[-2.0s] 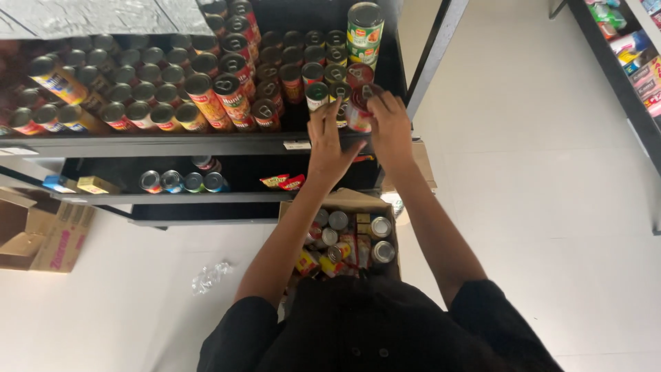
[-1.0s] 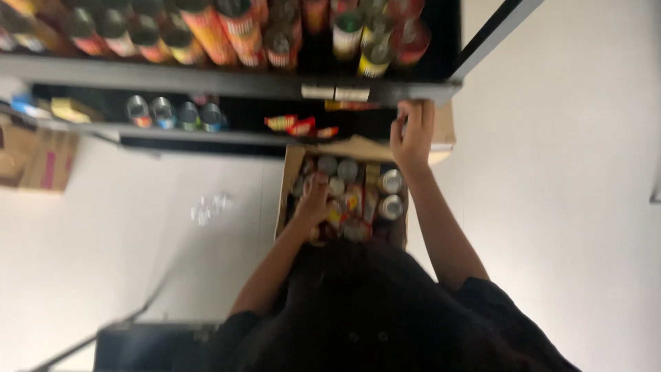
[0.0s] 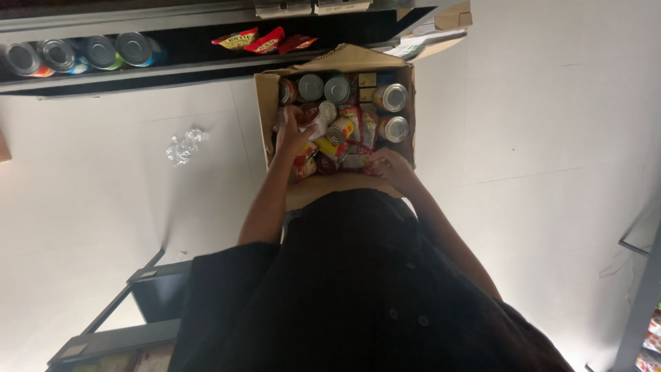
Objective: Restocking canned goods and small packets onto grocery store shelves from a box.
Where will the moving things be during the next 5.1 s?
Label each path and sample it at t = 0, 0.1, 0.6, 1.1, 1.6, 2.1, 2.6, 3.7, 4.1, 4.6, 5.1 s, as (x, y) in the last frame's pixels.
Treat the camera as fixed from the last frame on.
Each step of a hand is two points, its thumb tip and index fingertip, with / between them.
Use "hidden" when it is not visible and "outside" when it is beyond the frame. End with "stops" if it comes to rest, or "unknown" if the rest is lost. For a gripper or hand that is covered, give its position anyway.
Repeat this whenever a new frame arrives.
short red can with pull-tab lid: outside outside outside outside outside outside outside outside outside outside (509, 46)
short red can with yellow-green label: (309, 120) (318, 138) (321, 157) (289, 198) (291, 214) (283, 183) (320, 165) (334, 159) (324, 160) (334, 141) (354, 112)
short red can with yellow-green label: (327, 163) (327, 163) (327, 163) (327, 163) (325, 157) (323, 149) (376, 126) (329, 108) (318, 116) (330, 97) (363, 74)
left hand: (313, 129)/(300, 111) (313, 139)/(295, 123) (322, 143)/(309, 132) (275, 191)/(278, 190) (280, 204)/(281, 205) (266, 180)/(278, 164) (316, 150)/(329, 134) (335, 138)/(328, 113) (317, 140)/(318, 118) (330, 115)/(332, 90) (358, 79)/(332, 42)
right hand: (377, 163)/(372, 160) (376, 159)/(371, 153) (325, 157)/(322, 144) (332, 181)/(328, 179) (320, 180)/(320, 179) (331, 155)/(328, 147) (415, 125)/(407, 125) (380, 89)/(386, 90) outside outside (381, 82)/(401, 57)

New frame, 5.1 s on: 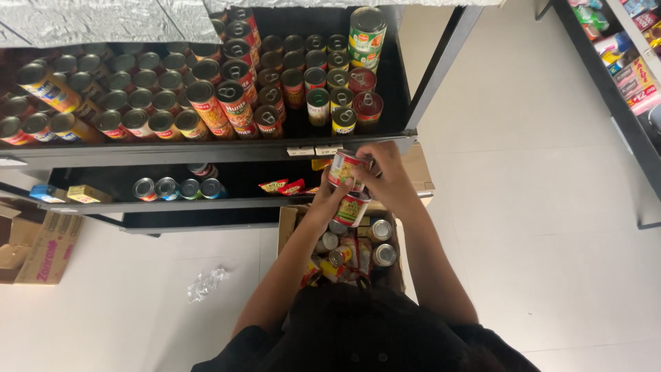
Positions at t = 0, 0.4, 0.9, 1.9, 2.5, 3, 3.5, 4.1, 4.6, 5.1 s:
short red can with yellow-green label: (351, 209) (341, 214) (332, 239) (358, 156) (371, 96) (375, 109) stops
short red can with yellow-green label: (348, 170) (378, 99) (364, 68) (364, 75) (364, 75) (364, 75) hidden hidden hidden hidden
left hand: (348, 178)/(337, 165) (340, 186)/(339, 170) (322, 214)/(325, 206) (326, 138)/(335, 133) (322, 165)/(332, 164) (328, 177)/(336, 179) (313, 274)/(315, 263) (306, 303)/(301, 298) (301, 300)/(295, 295) (316, 286)/(292, 266)
right hand: (355, 169)/(363, 157) (382, 109)/(387, 103) (374, 78)/(371, 73) (360, 159)/(372, 147) (371, 109)/(380, 100) (379, 129)/(398, 106) (376, 286)/(378, 285) (385, 272)/(389, 259) (376, 269)/(389, 245) (379, 288)/(381, 267)

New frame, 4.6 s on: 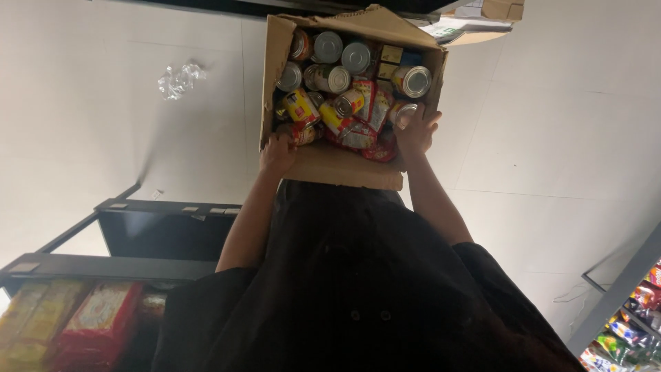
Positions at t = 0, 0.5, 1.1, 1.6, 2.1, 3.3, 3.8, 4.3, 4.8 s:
small slim orange-labelled can: (349, 102) (349, 102) (349, 102) (348, 110) (344, 149) (354, 141) stops
red and yellow sauce pouch: (375, 103) (375, 103) (375, 103) (375, 103) (375, 103) (316, 112) (228, 37) outside outside
left hand: (296, 149)/(288, 141) (315, 136)/(285, 105) (311, 134)/(285, 114) (355, 120)/(336, 96) (347, 158)/(334, 138) (305, 108)/(293, 94) (228, 47)/(215, 33) outside outside
right hand: (396, 129)/(422, 102) (396, 157)/(406, 134) (407, 160)/(402, 156) (409, 161)/(405, 161) (366, 127)/(362, 110) (325, 102)/(321, 85) outside outside outside

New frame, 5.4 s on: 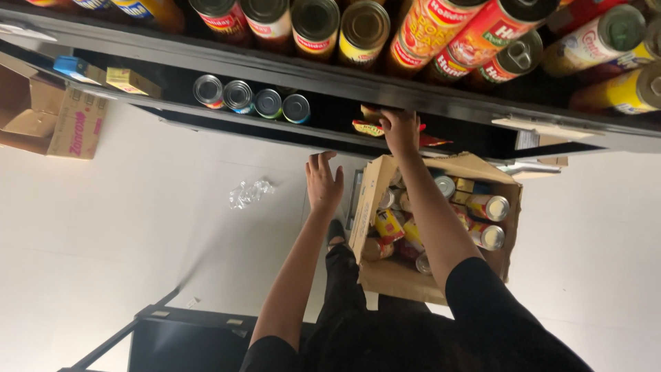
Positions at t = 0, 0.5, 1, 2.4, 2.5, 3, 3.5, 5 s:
red and yellow sauce pouch: (374, 113) (386, 121) stops
red and yellow sauce pouch: hidden (440, 219) (424, 220) (372, 231) (370, 231) (366, 265) (311, 221) (412, 170)
left hand: (339, 168)/(330, 154) (385, 239)/(387, 228) (434, 251)/(441, 234) (369, 266)/(363, 251) (370, 277)/(367, 259) (356, 289)/(359, 278) (285, 249)/(292, 233) (368, 115)/(377, 110)
right hand: (382, 118)/(383, 110) (453, 218)/(450, 213) (469, 283)/(464, 276) (398, 274)/(398, 252) (395, 272)/(393, 250) (376, 309)/(379, 281) (311, 256)/(312, 249) (422, 189)/(428, 179)

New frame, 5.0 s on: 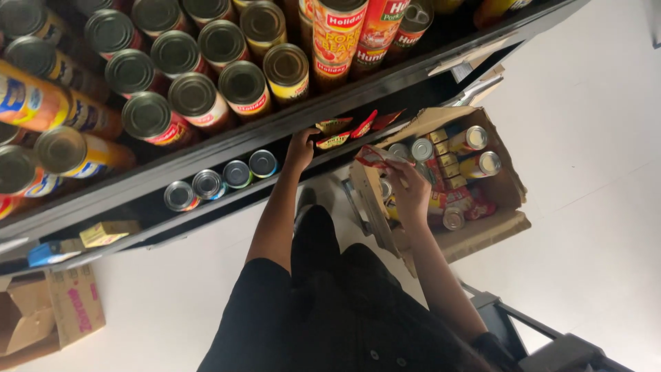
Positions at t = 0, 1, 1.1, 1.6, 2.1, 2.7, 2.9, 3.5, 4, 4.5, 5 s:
red and yellow sauce pouch: (375, 158) hidden hidden (303, 115) stops
red and green sauce pouch: (480, 208) (480, 208) (480, 208) (480, 208) (480, 208) (480, 208) (480, 208) (461, 201) (489, 195) (484, 192) (417, 182)
left hand: (311, 138)/(316, 130) (311, 157)/(300, 137) (311, 158)/(301, 138) (329, 213)/(331, 199) (357, 247)/(360, 237) (405, 210)/(408, 205) (417, 208)/(416, 206) (423, 229)/(422, 228) (426, 228)/(424, 226) (449, 197)/(431, 183) (390, 173)/(396, 191)
right hand: (390, 173)/(390, 162) (327, 127)/(327, 124) (330, 130)/(330, 127) (402, 237)/(399, 227) (426, 247)/(423, 240) (475, 219)/(475, 212) (482, 204)/(482, 198) (450, 217)/(450, 216) (485, 207)/(478, 206) (486, 189)/(484, 183) (424, 174)/(415, 170)

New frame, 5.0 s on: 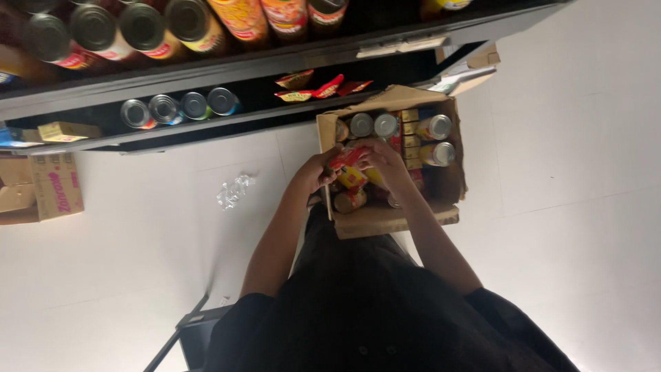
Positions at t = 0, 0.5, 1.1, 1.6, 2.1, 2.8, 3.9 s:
red and green sauce pouch: (350, 158) (312, 152) (351, 85) (353, 89) (359, 69) stops
left hand: (337, 142)/(342, 163) (321, 155)/(325, 176) (309, 165)/(313, 172) (320, 174)/(321, 179) (363, 184)/(361, 181) (375, 208)/(370, 201) (399, 181)/(393, 171)
right hand: (369, 153)/(360, 145) (341, 137)/(340, 137) (370, 91)/(371, 87) (360, 87)/(364, 85) (432, 190)/(430, 185) (411, 187)/(419, 180) (418, 173)/(427, 158)

